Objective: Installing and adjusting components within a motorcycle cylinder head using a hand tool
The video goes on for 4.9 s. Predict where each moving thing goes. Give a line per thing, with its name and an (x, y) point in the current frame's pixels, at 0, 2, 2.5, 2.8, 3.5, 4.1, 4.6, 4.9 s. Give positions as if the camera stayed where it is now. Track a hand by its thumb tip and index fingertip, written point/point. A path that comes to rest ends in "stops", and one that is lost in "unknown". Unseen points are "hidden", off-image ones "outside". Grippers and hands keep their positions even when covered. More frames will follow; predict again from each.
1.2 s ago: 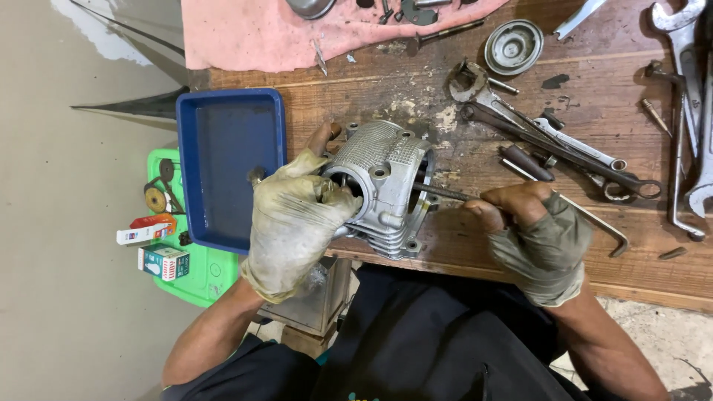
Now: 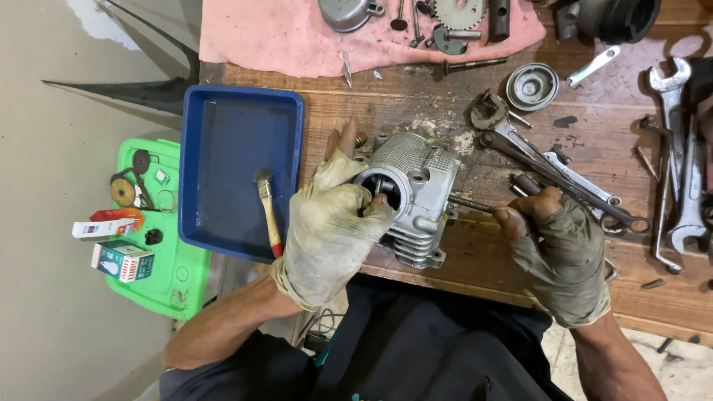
silver finned cylinder head: (409, 198) (372, 178) (365, 197) (387, 205) (396, 209) (394, 216) (388, 213) (376, 210)
long steel bolt: (481, 207) hidden (486, 163) stops
rocker arm with adjuster screw: (379, 187) (369, 178) (367, 198) (372, 213) (377, 223) (372, 235) (371, 222) (377, 213)
left hand: (377, 197)/(350, 225) (357, 196)/(360, 175) (350, 233)/(334, 168) (396, 286)/(364, 181) (356, 203)/(361, 175) (366, 222)/(374, 189) (388, 270)/(350, 184) (405, 289)/(326, 189)
right hand: (506, 209)/(512, 214) (397, 189)/(412, 201) (374, 203)/(387, 215) (375, 222)/(390, 228) (382, 232)/(408, 250) (378, 238)/(404, 274) (379, 229)/(407, 270) (389, 214)/(418, 246)

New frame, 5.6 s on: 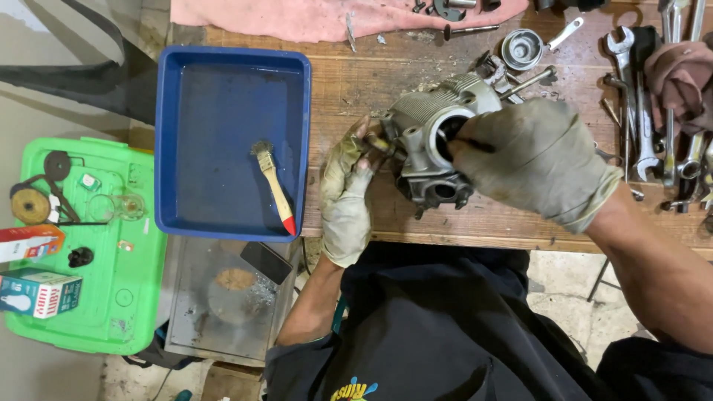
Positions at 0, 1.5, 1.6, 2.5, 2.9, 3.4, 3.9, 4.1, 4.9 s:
silver finned cylinder head: (439, 139) (480, 138) (481, 136) (463, 135) (470, 134) (476, 137) (467, 138) (468, 138) (464, 144)
rocker arm with adjuster screw: hidden hidden hidden hidden hidden hidden hidden (476, 136) (469, 150)
short steel pin: (378, 143) (419, 144) (430, 140) (428, 146) (427, 148) (412, 155) (414, 159) stops
left hand: (367, 159)/(363, 126) (428, 148)/(412, 136) (447, 146)/(423, 134) (440, 132)/(424, 131) (408, 130)/(407, 131) (415, 150)/(405, 146) (414, 149)/(403, 146) (411, 151)/(401, 146) (416, 155)/(401, 156)
right hand: (458, 138)/(466, 161) (583, 82)/(626, 82) (537, 124)/(525, 118) (504, 118)/(522, 150) (497, 129)/(509, 155) (500, 129)/(520, 159) (479, 128)/(503, 143) (486, 133)/(509, 162) (484, 163)/(496, 175)

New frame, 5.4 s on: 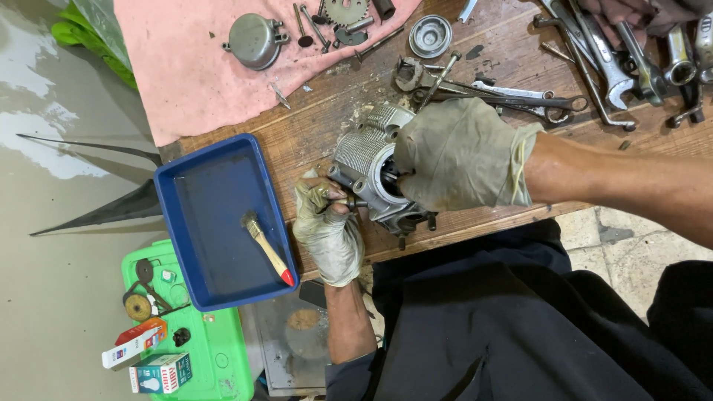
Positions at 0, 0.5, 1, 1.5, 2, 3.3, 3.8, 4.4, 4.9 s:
silver finned cylinder head: (379, 170) (378, 170) (380, 166) (384, 164) (374, 159) (385, 147) (399, 157) (401, 167) (398, 172)
long steel bolt: (438, 82) (438, 82) (438, 82) (438, 82) (438, 82) (438, 82) (438, 82) (438, 82) (444, 133)
rocker arm with adjuster screw: (390, 175) (388, 177) (390, 175) (397, 179) (383, 165) (385, 155) (392, 186) stops
short steel pin: (351, 203) (349, 203) (350, 201) (341, 199) (348, 191) hidden (343, 192) (350, 196) (340, 192)
left hand: (342, 199)/(340, 196) (339, 201)/(340, 197) (340, 202)/(339, 197) (345, 196)/(341, 193) (336, 187)/(331, 184) (349, 164)/(344, 170) (345, 190)/(345, 188) (348, 196)/(348, 193) (337, 191)/(341, 190)
right hand: (406, 191)/(430, 178) (400, 188)/(434, 184) (404, 183)/(428, 190) (413, 179)/(442, 188) (402, 160)/(424, 168) (436, 146)/(433, 126) (461, 183)/(451, 127) (441, 192)/(430, 153) (472, 124)/(442, 105)

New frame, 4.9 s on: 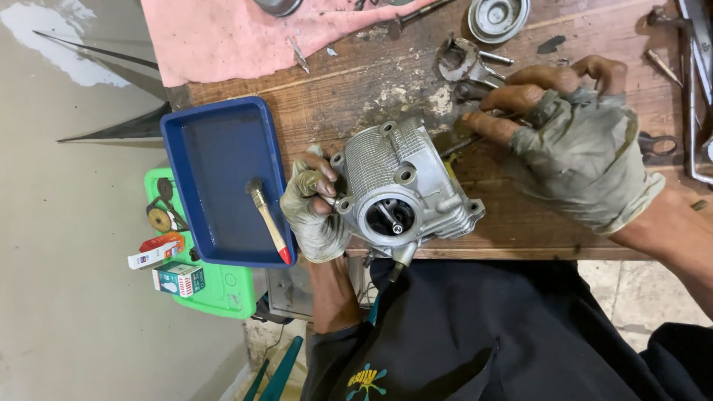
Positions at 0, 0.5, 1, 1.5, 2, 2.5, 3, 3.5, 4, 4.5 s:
silver finned cylinder head: (401, 189) (393, 187) (397, 182) (400, 181) (389, 171) (387, 145) (423, 130) (441, 122) (442, 139) (439, 134)
long steel bolt: (474, 138) (470, 139) (473, 134) (478, 134) (476, 146) (479, 140) (486, 195) (487, 207) stops
rocker arm with adjuster screw: (390, 218) (390, 218) (390, 218) (390, 218) (390, 218) (390, 218) (390, 218) (420, 126) (418, 134) (415, 130)
short steel pin: (331, 202) (322, 197) (321, 192) (321, 190) (315, 153) hidden hidden hidden hidden hidden
left hand: (326, 204)/(335, 195) (317, 200)/(328, 192) (316, 193)/(327, 186) (314, 192)/(326, 182) (307, 189)/(309, 127) (353, 178)/(339, 127) (375, 141)/(381, 113) (400, 111)/(378, 54) (396, 120)/(394, 77) (416, 123)/(395, 141)
right hand: (510, 136)/(478, 106) (503, 124)/(473, 120) (507, 132)/(466, 119) (493, 137)/(470, 121) (499, 157)/(479, 128) (498, 161)/(493, 130) (496, 219)/(478, 185) (493, 223)/(469, 193) (492, 225)/(466, 200) (489, 228)/(469, 187)

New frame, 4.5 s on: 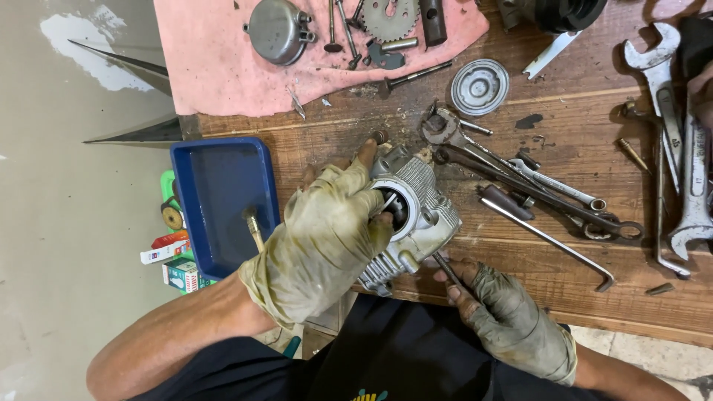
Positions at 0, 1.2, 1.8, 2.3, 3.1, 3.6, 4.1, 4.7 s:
left hand: (384, 209)/(366, 218) (355, 213)/(364, 144) (376, 207)/(369, 138) (385, 211)/(367, 155) (348, 190)/(375, 158) (383, 201)/(370, 195) (379, 204)/(368, 210) (387, 211)/(369, 146)
right hand: (457, 298)/(442, 255) (454, 297)/(438, 258) (454, 294)/(442, 252) (451, 292)/(435, 259) (450, 293)/(440, 254) (462, 306)/(464, 289) (463, 298)/(464, 279) (467, 291)/(453, 306)

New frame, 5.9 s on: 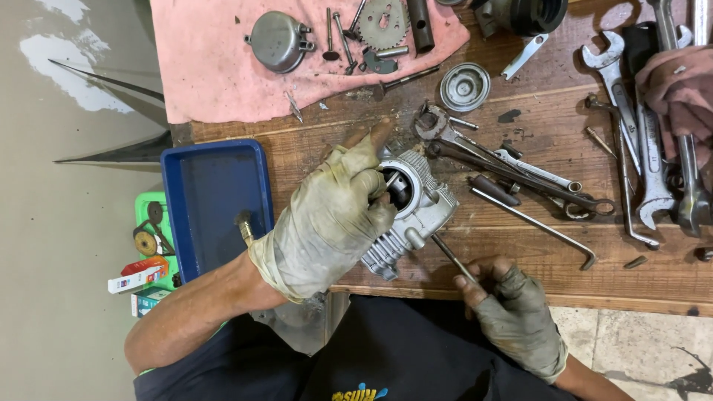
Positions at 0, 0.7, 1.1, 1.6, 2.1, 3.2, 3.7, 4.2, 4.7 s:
left hand: (378, 192)/(373, 189) (388, 194)/(392, 142) (337, 175)/(372, 136) (367, 182)/(370, 137) (398, 174)/(373, 143) (388, 189)/(375, 163) (384, 196)/(381, 182) (379, 188)/(385, 122) (388, 181)/(374, 152)
right hand: (460, 284)/(468, 283) (468, 271)/(453, 287) (465, 273)/(453, 288) (467, 288)/(488, 258) (474, 272)/(457, 280) (466, 281)/(466, 268) (471, 268)/(456, 284) (470, 270)/(456, 284) (468, 269)/(462, 288)

